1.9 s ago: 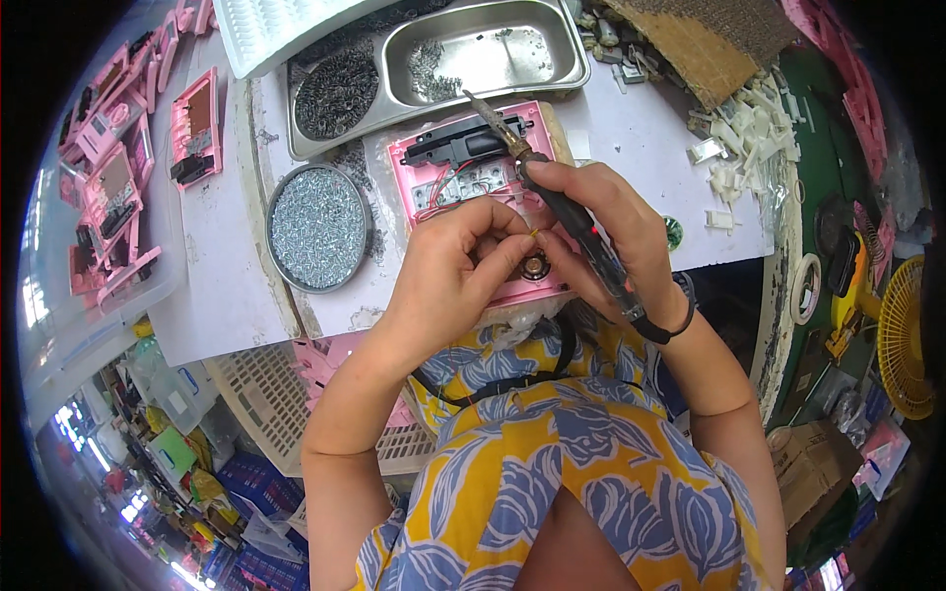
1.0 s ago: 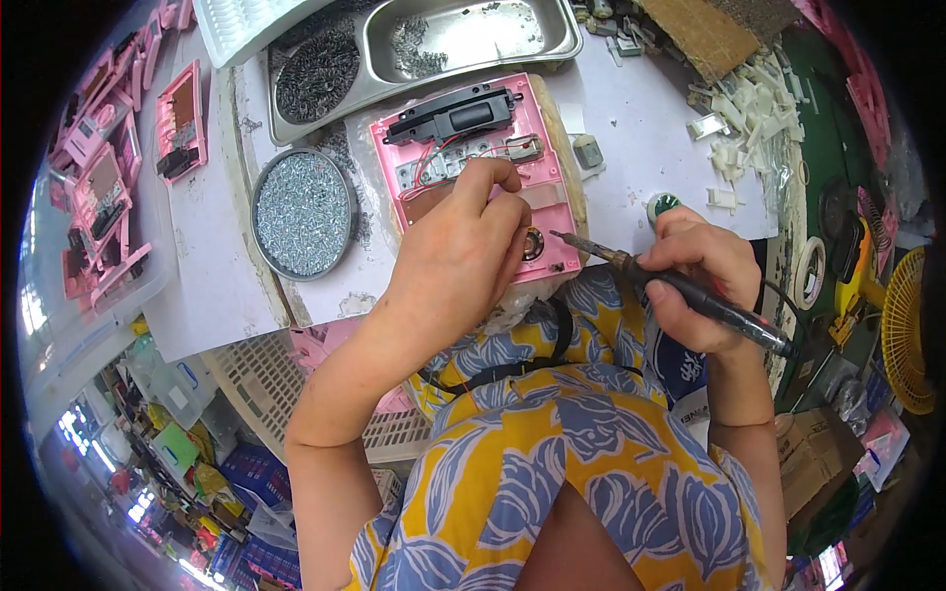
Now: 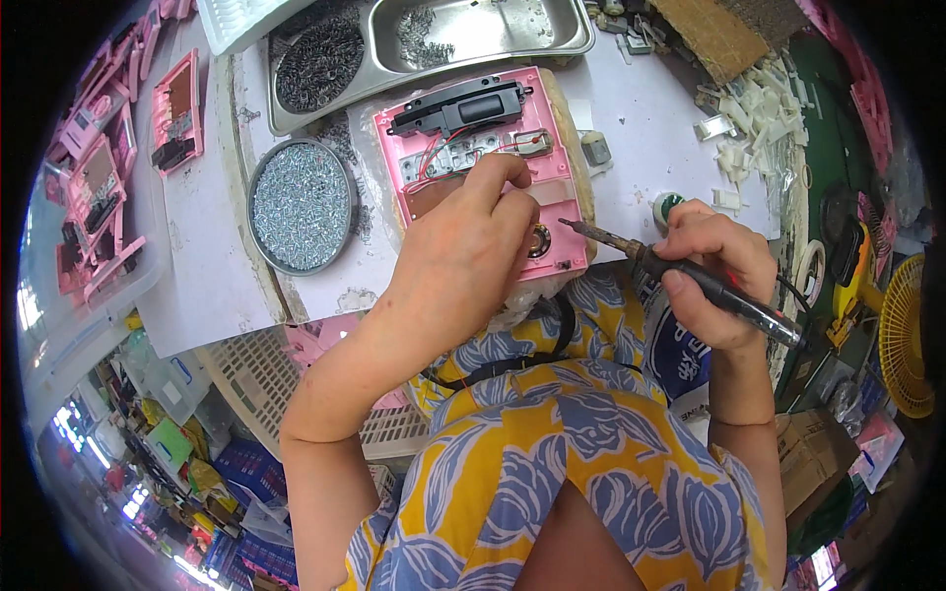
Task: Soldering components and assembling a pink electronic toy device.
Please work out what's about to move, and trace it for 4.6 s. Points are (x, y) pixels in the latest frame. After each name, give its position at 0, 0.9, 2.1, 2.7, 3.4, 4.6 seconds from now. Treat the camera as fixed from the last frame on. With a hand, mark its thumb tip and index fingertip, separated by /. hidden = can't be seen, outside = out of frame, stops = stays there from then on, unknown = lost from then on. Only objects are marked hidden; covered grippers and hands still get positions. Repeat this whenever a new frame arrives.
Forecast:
black soldering iron: (692, 278) (687, 282) (880, 372) hidden hidden hidden
left hand: (518, 229)/(526, 214) (520, 232)/(528, 218) (514, 234)/(524, 218) (420, 214)/(409, 182) (495, 171)/(507, 133) (492, 234)/(519, 166)
right hand: (662, 282)/(666, 249) (650, 285)/(649, 254) (891, 341)/(891, 340) (703, 291)/(696, 264) (572, 194)/(587, 172) (551, 150)/(568, 149)

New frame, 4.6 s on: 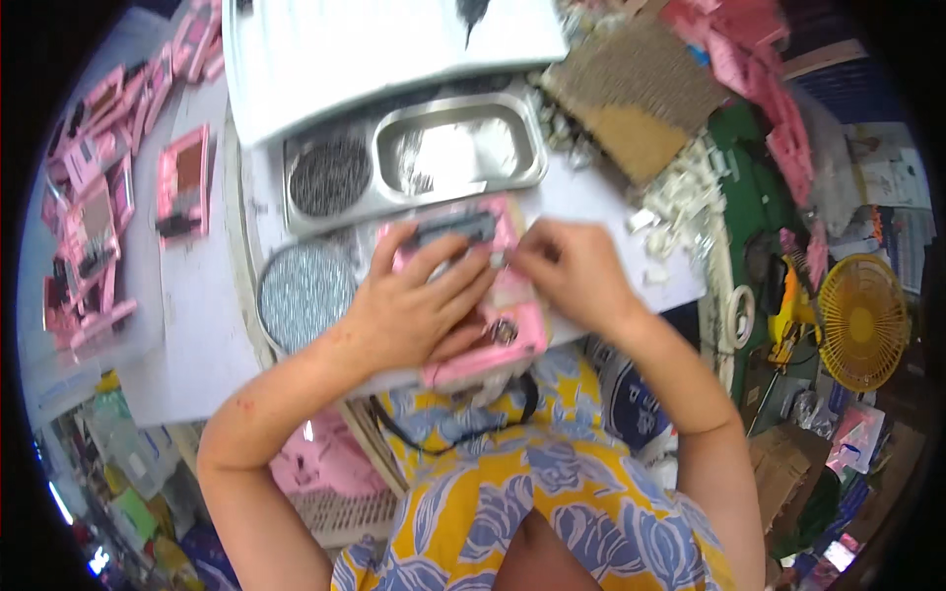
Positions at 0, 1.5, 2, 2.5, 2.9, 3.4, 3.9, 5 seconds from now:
pink plastic back cover: hidden (659, 161) (489, 278) (460, 284) stops
gray electric screwdriver: (473, 12) (473, 12) hidden hidden hidden (447, 65) (725, 347) (709, 388)
left hand: (469, 325)/(490, 271) (526, 375)/(515, 233) (462, 316)/(398, 235) (433, 346)/(397, 302) (324, 311)/(313, 302) (308, 286)/(301, 293) (501, 357)/(487, 354) (514, 344)/(494, 345)
right hand: (513, 256)/(525, 254) (695, 205)/(718, 147) (549, 302)/(561, 236) (517, 316)/(509, 267) (649, 13)/outside (366, 98)/(355, 36) (620, 438)/(612, 272) (554, 392)/(577, 362)

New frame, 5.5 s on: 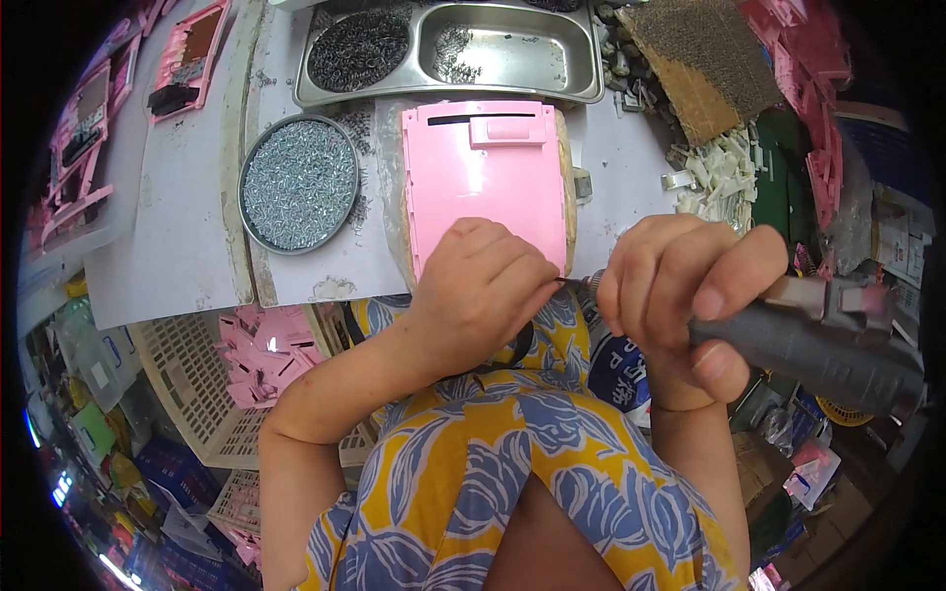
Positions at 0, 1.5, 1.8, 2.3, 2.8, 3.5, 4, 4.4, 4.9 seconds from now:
gray electric screwdriver: (798, 343) (831, 278) (835, 299) (801, 135) (726, 68) (742, 81) (590, 18) (661, 25) (615, 51)
left hand: (542, 288)/(545, 269) (511, 254)/(512, 246) (520, 261)/(523, 251) (509, 217)/(481, 229) (505, 227)/(501, 216) (384, 170)/(361, 144) (313, 164)/(306, 171) (417, 203)/(418, 187) (330, 178)/(315, 161)
right hand: (707, 381)/(717, 292) (790, 346)/(804, 214) (780, 356)/(789, 229) (694, 95)/(691, 47) (574, 66)/(589, 40) (545, 62)/outside (374, 80)/(413, 54) (375, 84)/(391, 3) (359, 130)/(403, 75)

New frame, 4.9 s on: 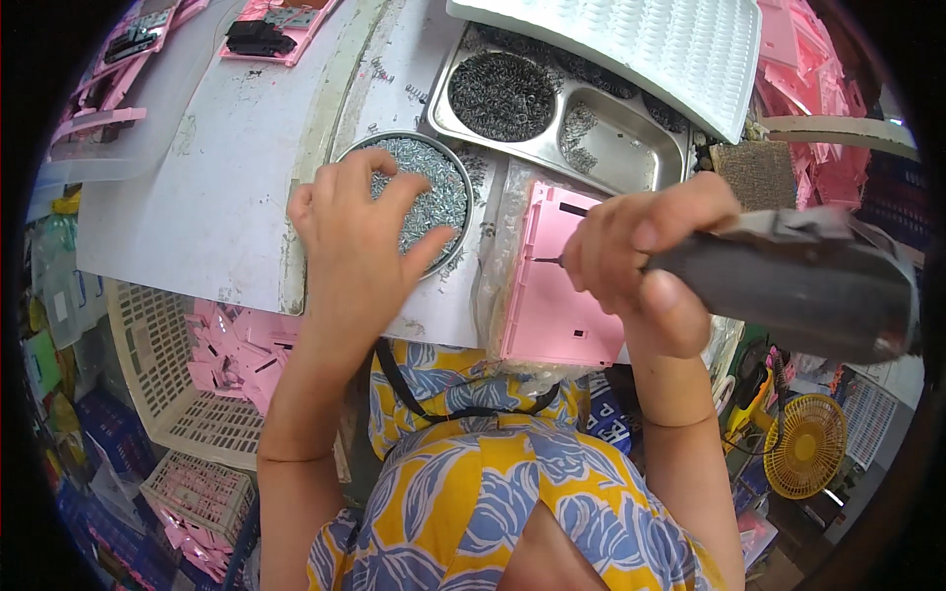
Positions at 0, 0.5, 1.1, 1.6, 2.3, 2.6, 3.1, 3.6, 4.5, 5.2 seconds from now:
pink plastic back cover: (559, 284) (559, 284) (559, 284) (559, 284) (216, 342) hidden hidden hidden hidden hidden
gray electric screwdriver: (776, 288) (712, 279) (769, 415) (649, 488) (860, 341) (850, 255) (786, 137) stops
pink toy housing with circuit board: (278, 24) (278, 24) (278, 24) (278, 24) (278, 24) (278, 24) (264, 34) (606, 303) (572, 280) (572, 280)
black plastic roller mechanism: (259, 38) (259, 38) (259, 38) (259, 38) (259, 38) (259, 38) (211, 40) (623, 227) (587, 220) (587, 220)
left hand: (427, 216)/(421, 194) (470, 266)/(460, 258) (517, 316)/(534, 279) (491, 250)/(506, 213) (203, 385)/(195, 365) (221, 314)/(180, 314) (218, 40)/(196, 57) (592, 246)/(613, 212) (551, 395)/(580, 378) (480, 393)/(480, 384)
right hand: (650, 284)/(654, 225) (540, 279)/(573, 244) (678, 428)/(682, 365) (521, 436)/(541, 422) (816, 355)/(811, 293) (801, 251)/(797, 161) (728, 315)/(748, 269) (638, 296)/(612, 276) (597, 415)/(599, 375) (508, 370)/(518, 355)

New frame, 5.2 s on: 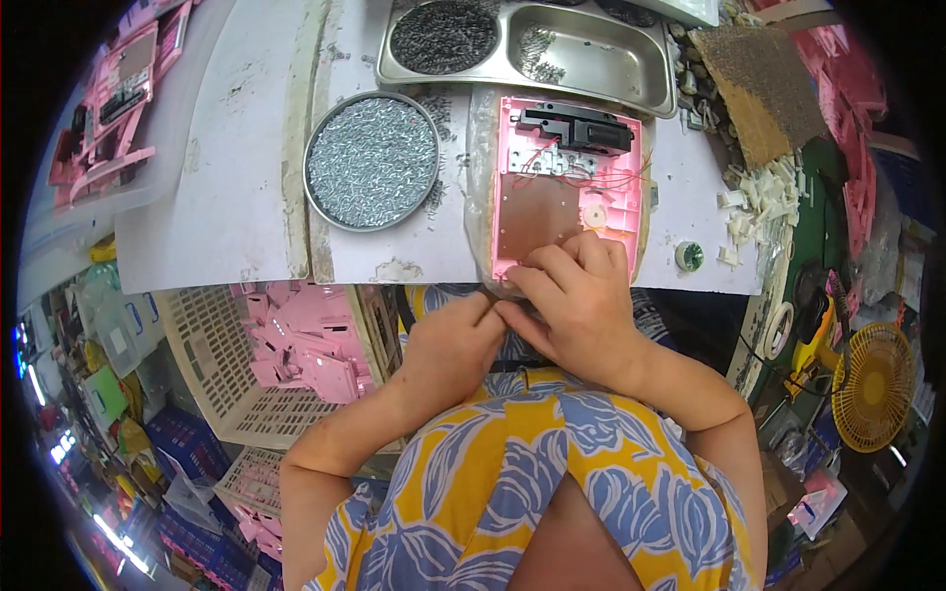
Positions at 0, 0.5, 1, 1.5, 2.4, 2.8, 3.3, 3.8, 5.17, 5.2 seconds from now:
small round speaker: hidden hidden outside outside (599, 255) stops
white plastic latch: hidden hidden hidden hidden (739, 212) (739, 221) (720, 193) (712, 179) (692, 220) (678, 221)
left hand: (499, 336)/(497, 326) (506, 298)/(513, 275) (516, 298)/(519, 280) (497, 296)/(503, 276) (487, 305)/(499, 278) (523, 71)/(519, 62) (539, 68)/(537, 62) (575, 52)/(572, 38) (582, 262)/(594, 231) (579, 268)/(592, 238)
right hand: (515, 303)/(521, 285) (478, 14)/(490, 3) unknown

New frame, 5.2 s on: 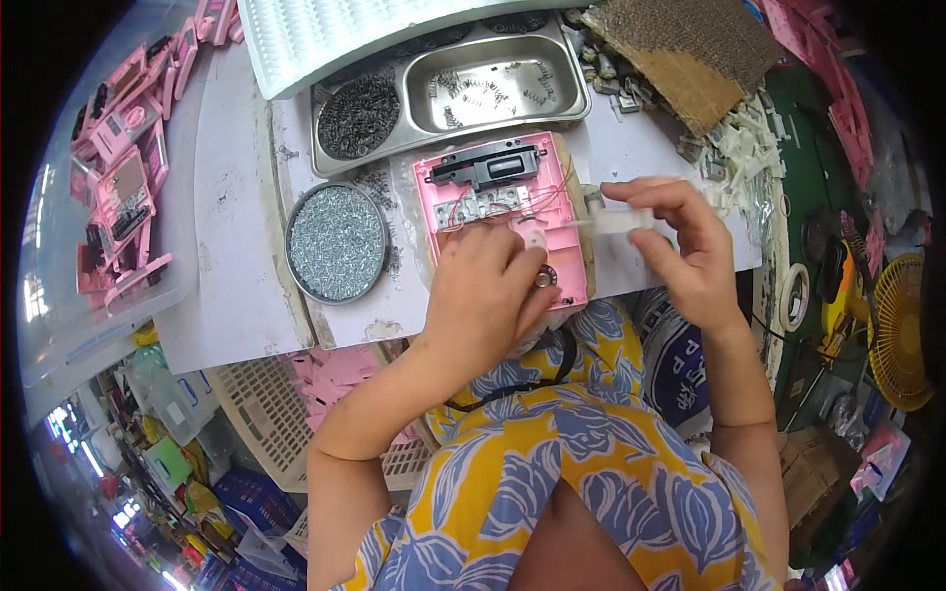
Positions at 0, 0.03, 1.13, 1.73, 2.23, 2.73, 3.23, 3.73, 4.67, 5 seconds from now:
white plastic latch: (618, 222) (606, 226) (556, 234) stops
small silver motor: hidden hidden hidden hidden hidden (623, 210) (697, 185) (724, 209) (670, 246) (594, 280)
left hand: (539, 287)/(540, 256) (539, 293)/(542, 262) (538, 333)/(538, 250) (545, 298)/(548, 230) (561, 245)/(566, 211) (610, 237)/(596, 225) (593, 49)/(586, 38) (597, 41)/(602, 29) (540, 293)/(547, 281) (559, 304)/(552, 254)
right hand: (633, 239)/(631, 211) (623, 241)/(624, 214) (581, 258)/(558, 223) (624, 142)/(630, 134) (632, 150)/(640, 140) (630, 203)/(633, 198) (688, 208)/(682, 160) (714, 229)/(712, 184) (671, 267)/(664, 224) (597, 315)/(576, 251)

